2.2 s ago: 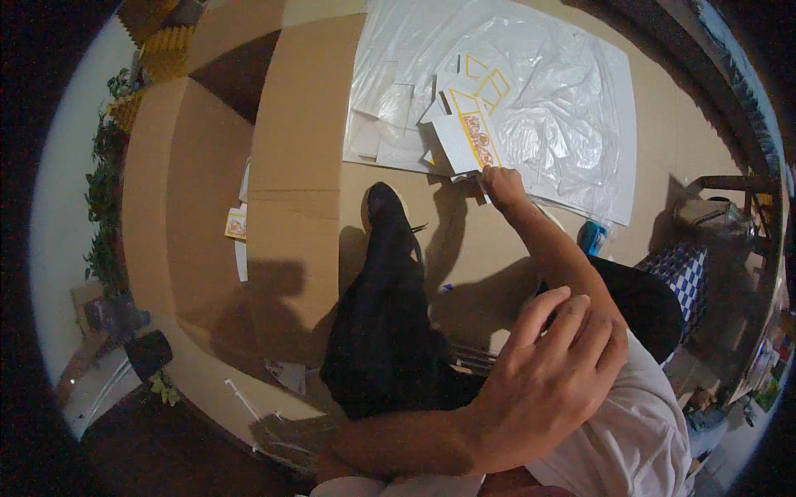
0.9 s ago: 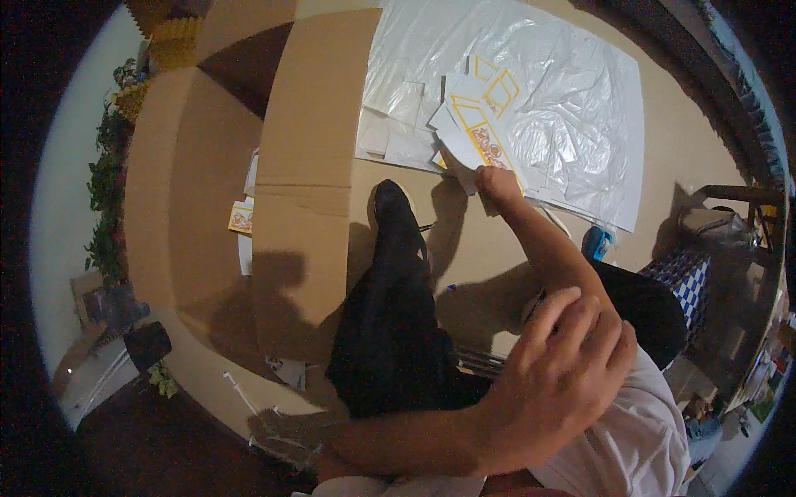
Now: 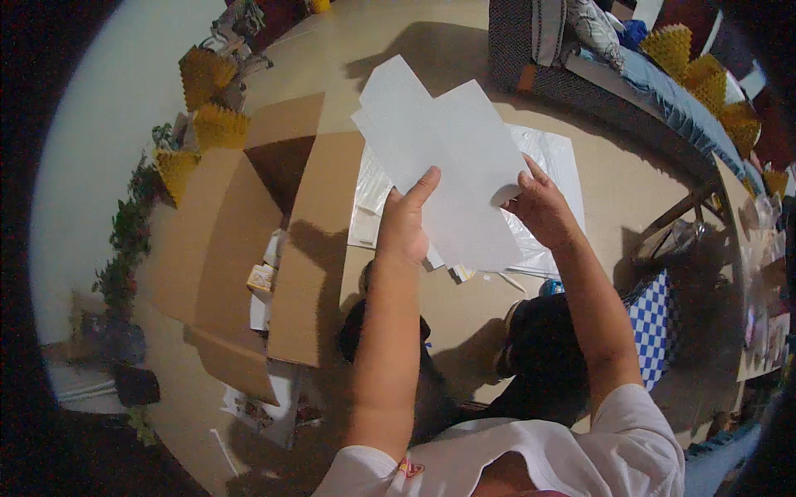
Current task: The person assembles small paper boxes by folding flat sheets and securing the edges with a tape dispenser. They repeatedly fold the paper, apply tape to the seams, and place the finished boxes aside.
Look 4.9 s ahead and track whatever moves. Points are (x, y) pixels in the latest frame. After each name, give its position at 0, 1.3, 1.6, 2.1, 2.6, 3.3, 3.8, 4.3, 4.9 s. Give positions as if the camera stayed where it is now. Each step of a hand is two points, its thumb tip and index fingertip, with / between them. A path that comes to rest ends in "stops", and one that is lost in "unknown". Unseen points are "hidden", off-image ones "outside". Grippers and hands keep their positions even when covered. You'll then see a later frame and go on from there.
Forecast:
white paper box blank with yellow trim and orange ornament: (445, 168) (444, 160) (440, 182) (430, 186) (454, 204) (473, 214) (481, 223) (488, 229) (484, 212)
left hand: (438, 173)/(431, 162) (452, 172)/(457, 159) (439, 167)/(435, 145) (428, 166)/(427, 155) (461, 191)/(449, 173) (460, 184)/(460, 179) (474, 185)/(470, 179) (465, 180)/(467, 175) (456, 186)/(444, 170)
right hand: (520, 176)/(504, 159) (477, 238)/(473, 179) (505, 199)/(480, 211) (477, 222)/(473, 232) (509, 174)/(490, 179) (488, 199)/(490, 197) (492, 199)/(494, 181) (480, 202)/(483, 202) (500, 195)/(498, 183)

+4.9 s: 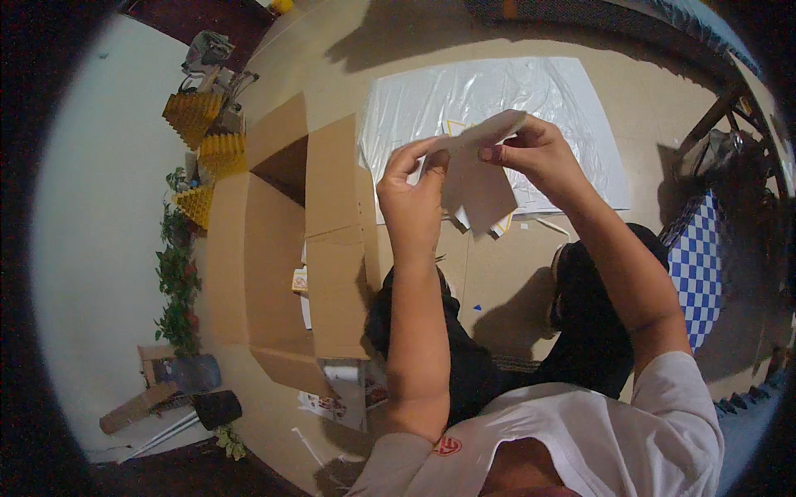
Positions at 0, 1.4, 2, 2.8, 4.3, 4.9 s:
white paper box blank with yellow trim and orange ornament: (475, 174) (486, 184) (487, 196) (484, 173) (517, 140) (528, 133)
left hand: (437, 154)/(421, 139) (437, 139)/(453, 153) (440, 135)/(460, 135) (474, 144)/(455, 115) (502, 168)/(490, 157) (479, 163)/(482, 163)
right hand: (485, 151)/(481, 137) (508, 114)/(481, 130) (489, 106)/(460, 138) (494, 95)/(474, 127) (557, 58)/(525, 77) (576, 63)/(543, 69)

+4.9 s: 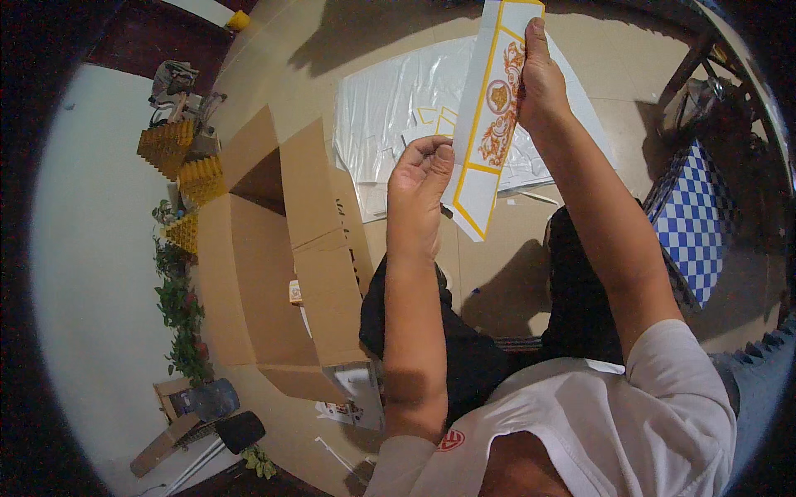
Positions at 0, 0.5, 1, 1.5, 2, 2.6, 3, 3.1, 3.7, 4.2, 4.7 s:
white paper box blank with yellow trim and orange ornament: (495, 106) (452, 110) (473, 109) (439, 180) (429, 196) (425, 196) (433, 174) (434, 172) (444, 169) (456, 174) (469, 163)
left hand: (447, 145)/(450, 145) (438, 139)/(454, 128) (427, 155)/(441, 150) (414, 142)/(401, 136) (388, 143)/(379, 136) (354, 142)/(356, 146) (362, 144)/(356, 143) (370, 143)/(362, 143) (421, 156)/(411, 143) (441, 166)/(434, 160) (451, 169)/(447, 162)
right hand: (536, 27)/(502, 38) (472, 64)/(435, 83) (510, 29)/(484, 38) (443, 88)/(440, 101) (432, 112)/(424, 102) (435, 120)/(429, 113) (440, 123)/(437, 117) (440, 124)/(436, 114) (436, 143)/(426, 127) (452, 156)/(448, 144) (458, 147)/(449, 131)

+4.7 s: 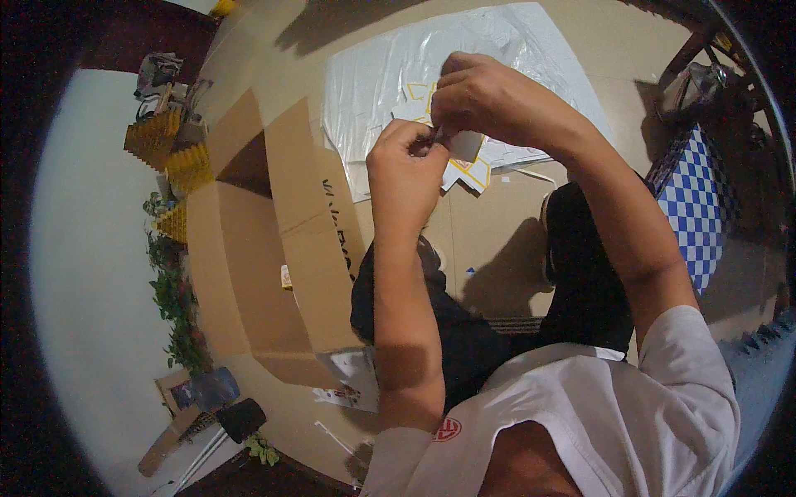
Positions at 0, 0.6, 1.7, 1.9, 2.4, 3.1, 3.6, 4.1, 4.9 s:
white paper box blank with yellow trim and orange ornament: (460, 139) (398, 55) (479, 93) (485, 94) (486, 97) (468, 88) (434, 42) (437, 26) (440, 31)
left hand: (442, 146)/(437, 139) (397, 118)/(390, 124) (458, 132)/(456, 139) (467, 132)/(465, 138) (471, 134)/(469, 139) (472, 128)/(471, 135) (478, 110)/(476, 117) (478, 116)/(471, 118) (468, 124)/(466, 126)
right hand: (448, 123)/(438, 106) (438, 79)/(442, 49) (585, 193)/(587, 191) (583, 191)/(584, 193) (584, 201)/(582, 202) (574, 191)/(572, 194) (508, 96)/(511, 67) (493, 88)/(505, 66) (517, 82)/(506, 13)

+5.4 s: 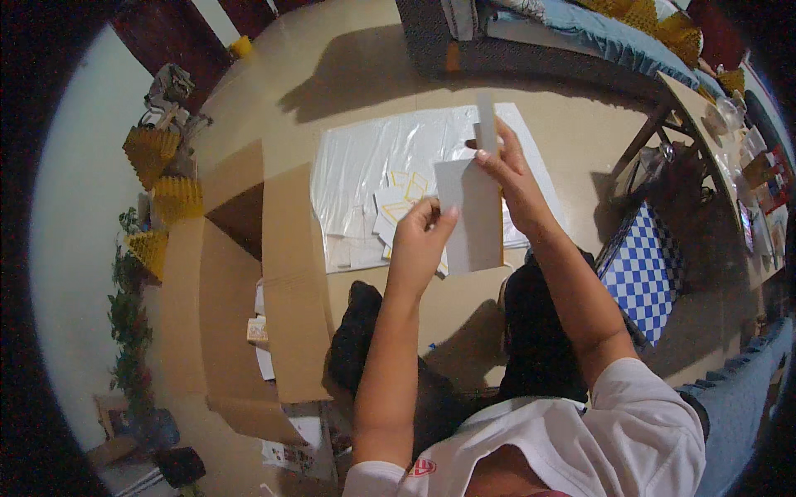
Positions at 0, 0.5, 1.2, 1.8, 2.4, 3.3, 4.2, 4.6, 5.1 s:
white paper box blank with yellow trim and orange ornament: (473, 209) (457, 219) (446, 222) (446, 226) (440, 220) (480, 217) (480, 210) (466, 176) (422, 160)
left hand: (455, 215)/(455, 213) (443, 203)/(443, 190) (434, 193)/(433, 194) (428, 190)/(421, 182) (425, 201)/(419, 198) (462, 206)/(454, 205) (458, 197)/(451, 198) (452, 187)/(445, 188) (450, 190)/(442, 185)
right hand: (482, 151)/(488, 122) (479, 157)/(489, 126) (465, 183)/(446, 169) (461, 194)/(446, 178) (555, 178)/(547, 169) (542, 272)/(541, 274) (532, 304)/(533, 308) (521, 191)/(521, 175) (476, 170)/(482, 143)

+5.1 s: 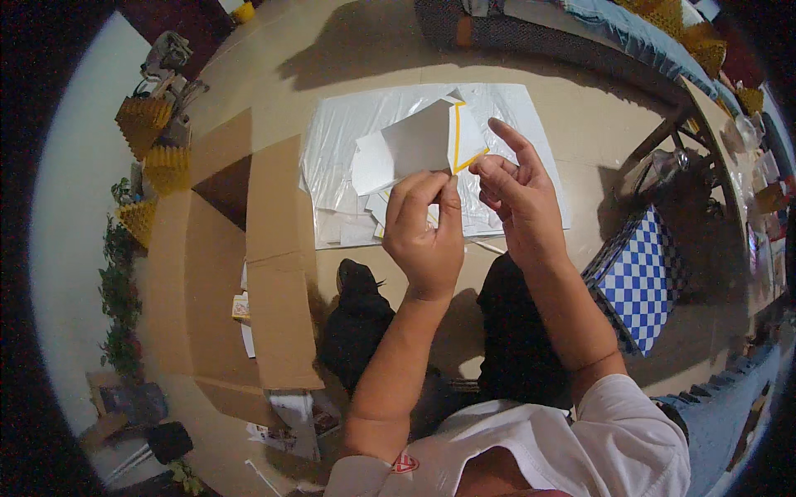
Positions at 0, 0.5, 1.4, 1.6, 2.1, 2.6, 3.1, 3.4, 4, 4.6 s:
white paper box blank with yellow trim and orange ornament: (420, 144) (400, 138) (457, 140) (452, 150) (465, 169) (453, 227) (463, 228) (473, 203) (446, 151) (434, 154)
left hand: (450, 182)/(442, 176) (451, 196)/(452, 188) (440, 181)/(431, 178) (448, 191)/(441, 182) (385, 174)/(405, 168) (432, 199)/(432, 192) (459, 223)/(458, 214) (466, 228)/(465, 217) (455, 192)/(435, 183) (467, 201)/(457, 210)
right hand: (483, 162)/(491, 129) (478, 169)/(479, 141) (457, 175)/(483, 116) (479, 162)/(495, 116) (504, 152)/(499, 153) (471, 204)/(474, 197) (471, 221)/(480, 211) (482, 219)/(486, 211) (477, 186)/(469, 167) (476, 205)/(462, 162)

